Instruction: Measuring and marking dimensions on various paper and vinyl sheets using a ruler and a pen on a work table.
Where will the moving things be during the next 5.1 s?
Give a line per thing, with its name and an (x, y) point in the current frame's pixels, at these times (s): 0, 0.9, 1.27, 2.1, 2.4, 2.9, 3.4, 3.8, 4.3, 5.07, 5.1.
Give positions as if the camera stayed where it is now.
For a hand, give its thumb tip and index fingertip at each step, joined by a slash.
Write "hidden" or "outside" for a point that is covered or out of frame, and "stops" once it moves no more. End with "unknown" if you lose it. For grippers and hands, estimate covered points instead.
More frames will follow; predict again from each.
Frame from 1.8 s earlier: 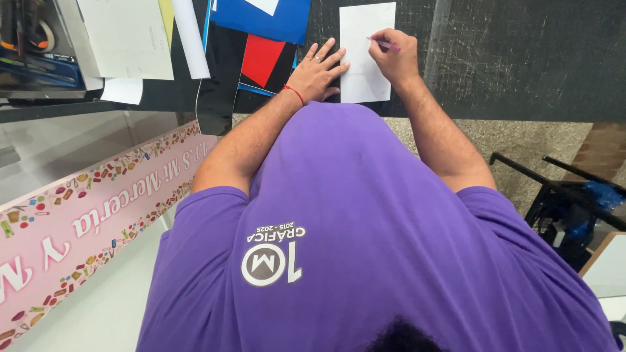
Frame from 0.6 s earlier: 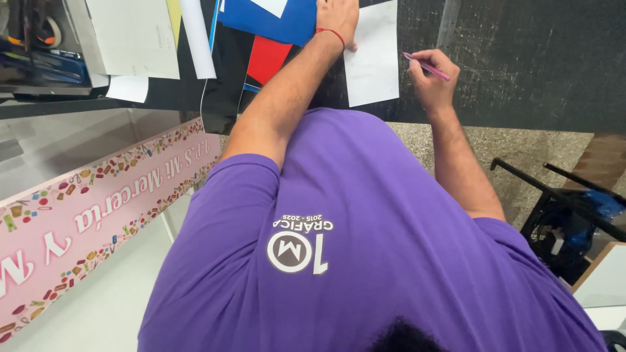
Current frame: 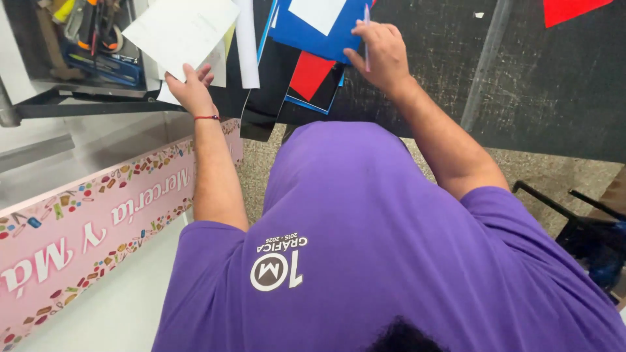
pink pen: (367, 37) (453, 61) (482, 85) (469, 58) (466, 56) (501, 68) (410, 63) (404, 63) (417, 56) (425, 53) (425, 52)
clear plastic ruler: (486, 64) (486, 64) (481, 59) (457, 63) (457, 60) (477, 41) (506, 62) stops
narrow white rectangular sheet: (317, 13) (394, 71) (400, 63) stops
left hand: (186, 66)/(179, 64) (359, 95)/(375, 82) (367, 96)/(384, 76) (369, 97)/(384, 75) (369, 96)/(384, 74) (371, 102)/(385, 75) (365, 104)/(378, 78) stops
right hand: (346, 51)/(354, 33) (437, 51)/(451, 47) (463, 93)/(480, 81) (452, 60)/(467, 59) (450, 55)/(467, 52) (490, 50)/(500, 52) (396, 60)/(395, 56) (391, 64)/(389, 61) (405, 55)/(402, 52) (413, 51)/(411, 49) (416, 50)/(414, 48)

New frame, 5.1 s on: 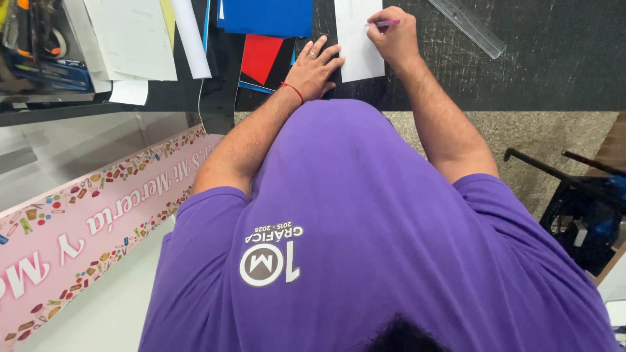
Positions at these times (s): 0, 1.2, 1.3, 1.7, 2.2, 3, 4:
pink pen: (383, 23) (402, 49) (401, 50) (400, 51) (402, 50) (457, 45) (502, 59)
clear plastic ruler: (466, 23) (368, 32) (368, 32) (369, 31) (372, 30) (426, 22) (489, 22)
narrow white rectangular sheet: (359, 35) (355, 32) (354, 33) (359, 34) (361, 32) (272, 25) hidden
blue vinyl sheet with white backing: (267, 15) (267, 15) (267, 15) (267, 15) (267, 15) hidden (275, 3)
left hand: (335, 88)/(344, 60) (349, 79)/(353, 49) (349, 79)/(353, 50) (347, 42)/(323, 9) (327, 23)/(326, 13) (231, 42)/(226, 37) (260, 7)/outside
right hand: (374, 23)/(372, 21) (396, 55)/(397, 55) (395, 55)/(397, 60) (396, 55)/(397, 60) (397, 54)/(398, 58) (443, 51)/(447, 44) (493, 60)/(493, 57)

